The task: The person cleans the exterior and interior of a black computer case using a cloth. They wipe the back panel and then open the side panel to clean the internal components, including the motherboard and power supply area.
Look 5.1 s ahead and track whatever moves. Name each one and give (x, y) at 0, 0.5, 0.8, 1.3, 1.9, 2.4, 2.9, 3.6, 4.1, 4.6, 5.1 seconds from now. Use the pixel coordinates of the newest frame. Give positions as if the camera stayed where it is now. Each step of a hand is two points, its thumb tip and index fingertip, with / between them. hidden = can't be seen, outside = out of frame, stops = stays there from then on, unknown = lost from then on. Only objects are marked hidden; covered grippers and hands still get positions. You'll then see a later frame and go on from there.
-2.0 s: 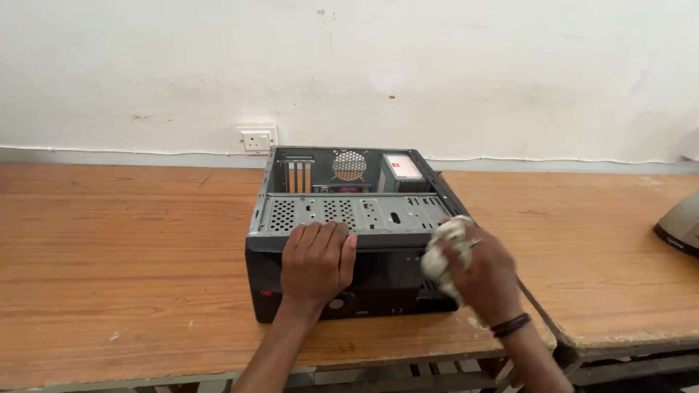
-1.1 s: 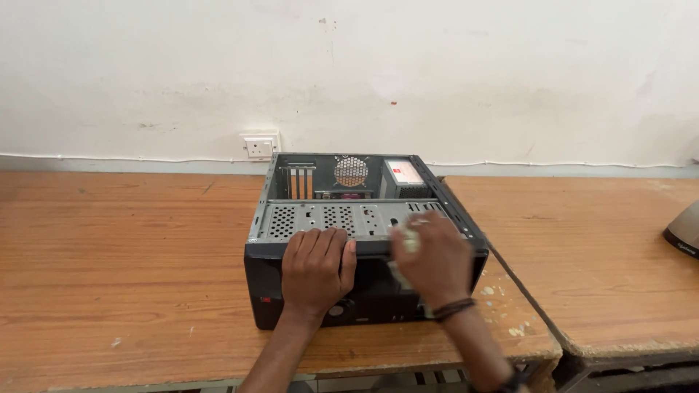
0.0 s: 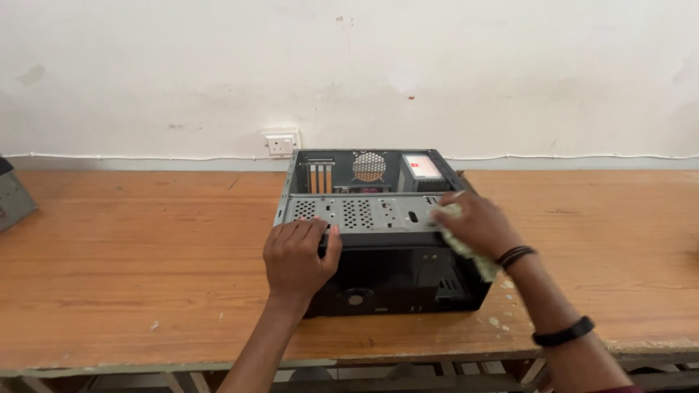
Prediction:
pale green cloth: (459, 233) (417, 234) (418, 214) (447, 207) (401, 230) (361, 236) (437, 242) (462, 241) (421, 246) (436, 236) (455, 242)
left hand: (333, 228)/(322, 226) (331, 233)/(322, 232) (326, 230)/(319, 231) (326, 231)/(321, 233) (327, 232)/(322, 235) (324, 230)/(320, 234) (319, 232)/(317, 234) (321, 228)/(318, 231) (320, 230)/(318, 233) (333, 237)/(325, 236) (340, 239)/(318, 231)
right hand: (434, 213)/(443, 207) (390, 219)/(393, 212) (404, 208)/(410, 197) (429, 216)/(421, 206) (388, 220)/(385, 218) (345, 216)/(351, 214) (428, 227)/(432, 223) (453, 227)/(454, 223) (413, 226)/(417, 228) (426, 221)/(431, 223) (442, 226)/(451, 233)

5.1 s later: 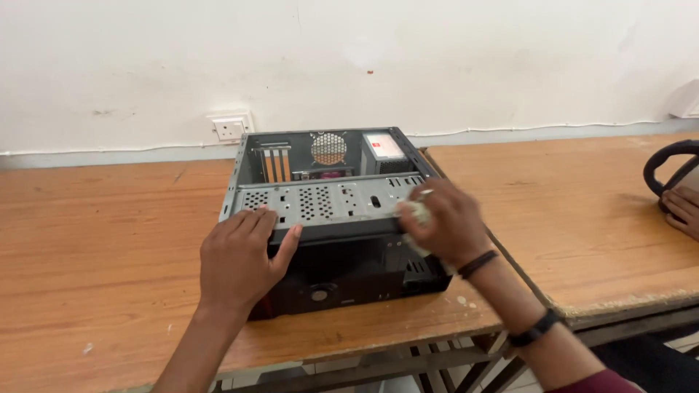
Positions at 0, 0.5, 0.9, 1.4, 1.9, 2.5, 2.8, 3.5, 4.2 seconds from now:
pale green cloth: (417, 218) (349, 218) (445, 211) (336, 221) (374, 209) (428, 209) (321, 214) (352, 214) (350, 214)
left hand: (296, 226)/(272, 219) (289, 222)/(273, 219) (286, 222)/(270, 220) (282, 223)/(269, 222) (278, 219)/(267, 220) stops
right hand: (403, 203)/(413, 209) (341, 208)/(353, 210) (443, 195)/(449, 201) (329, 208)/(339, 205) (366, 199)/(376, 198) (418, 194)/(424, 198) (319, 207)/(331, 205) (345, 204)/(355, 204) (339, 207)/(351, 206)

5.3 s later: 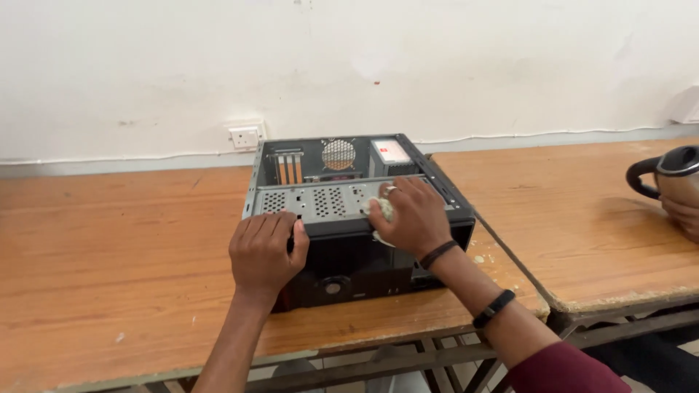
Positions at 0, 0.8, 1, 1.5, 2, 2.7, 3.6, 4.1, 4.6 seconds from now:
pale green cloth: (381, 212) (342, 219) (425, 212) (341, 218) (429, 212) (432, 214) (330, 222) (436, 213) (401, 227)
right hand: (375, 202)/(385, 200) (337, 209)/(349, 204) (421, 200)/(429, 202) (339, 208)/(349, 205) (426, 201)/(431, 205) (428, 196)/(435, 203) (334, 205)/(344, 208) (433, 198)/(439, 207) (395, 215)/(403, 217)

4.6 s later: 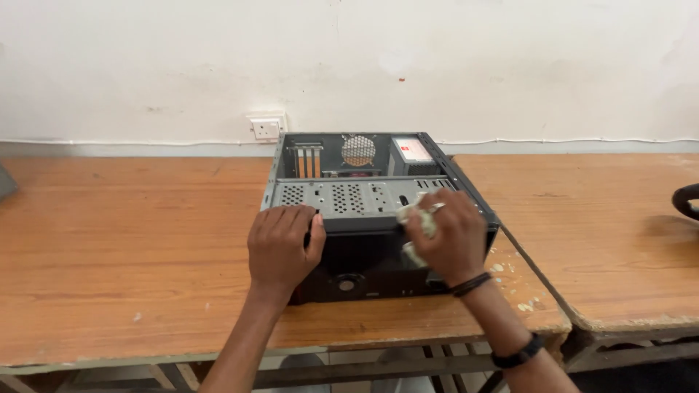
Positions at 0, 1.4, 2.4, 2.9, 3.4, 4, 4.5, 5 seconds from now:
pale green cloth: (421, 224) (406, 224) (332, 235) (312, 234) (440, 226) (391, 222) (306, 230) (429, 224)
left hand: (317, 214)/(311, 214) (417, 213)/(409, 199) (333, 196)/(318, 204) (315, 205)/(300, 205) (452, 210)/(429, 219) (398, 203)/(381, 204) (313, 200)/(300, 208) (439, 212)/(419, 213)
right hand: (415, 211)/(423, 214) (464, 195)/(457, 210) (468, 199)/(461, 213) (465, 201)/(459, 212) (457, 204)/(461, 208) (461, 204)/(459, 211) (461, 203)/(453, 211) (461, 206)/(454, 216)

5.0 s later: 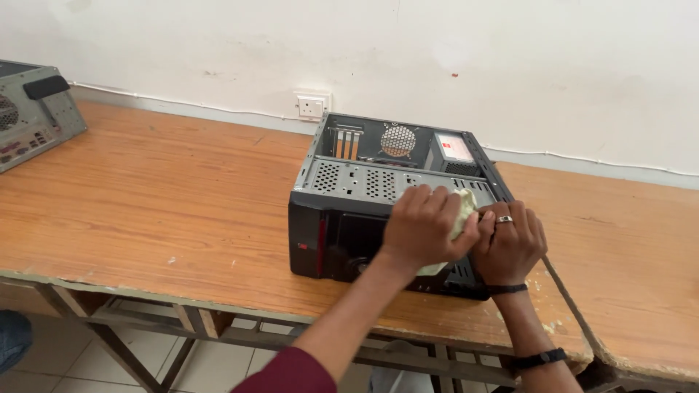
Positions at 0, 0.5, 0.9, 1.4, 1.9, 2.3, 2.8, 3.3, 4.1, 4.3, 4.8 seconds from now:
pale green cloth: (459, 222) (370, 208) (342, 207) (321, 237) (389, 262) (356, 229) (381, 237) (353, 283) (416, 286) (376, 287) (328, 285)
left hand: (470, 210)/(450, 210) (378, 186)/(363, 189) (343, 209)/(330, 193) (305, 210)/(283, 194) (400, 281)/(363, 251) (378, 245)/(360, 216) (413, 246)/(400, 211) (375, 320)/(385, 282) (460, 349)/(458, 301) (405, 344)/(418, 301) (372, 338)/(372, 291)

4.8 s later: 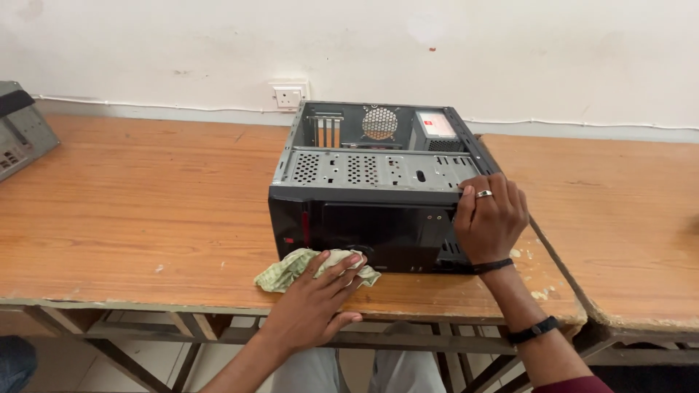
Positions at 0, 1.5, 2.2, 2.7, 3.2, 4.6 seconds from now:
pale green cloth: (312, 271) (401, 218) (391, 218) (369, 213) (416, 219) (417, 201)
left hand: (360, 319)/(358, 274) (377, 154)/(390, 142) (347, 181)/(341, 181) stops
right hand: (472, 186)/(466, 192) (420, 231)/(414, 204) (399, 193)/(407, 191) (365, 190)/(382, 183) (427, 184)/(437, 197) (398, 172)/(408, 162)

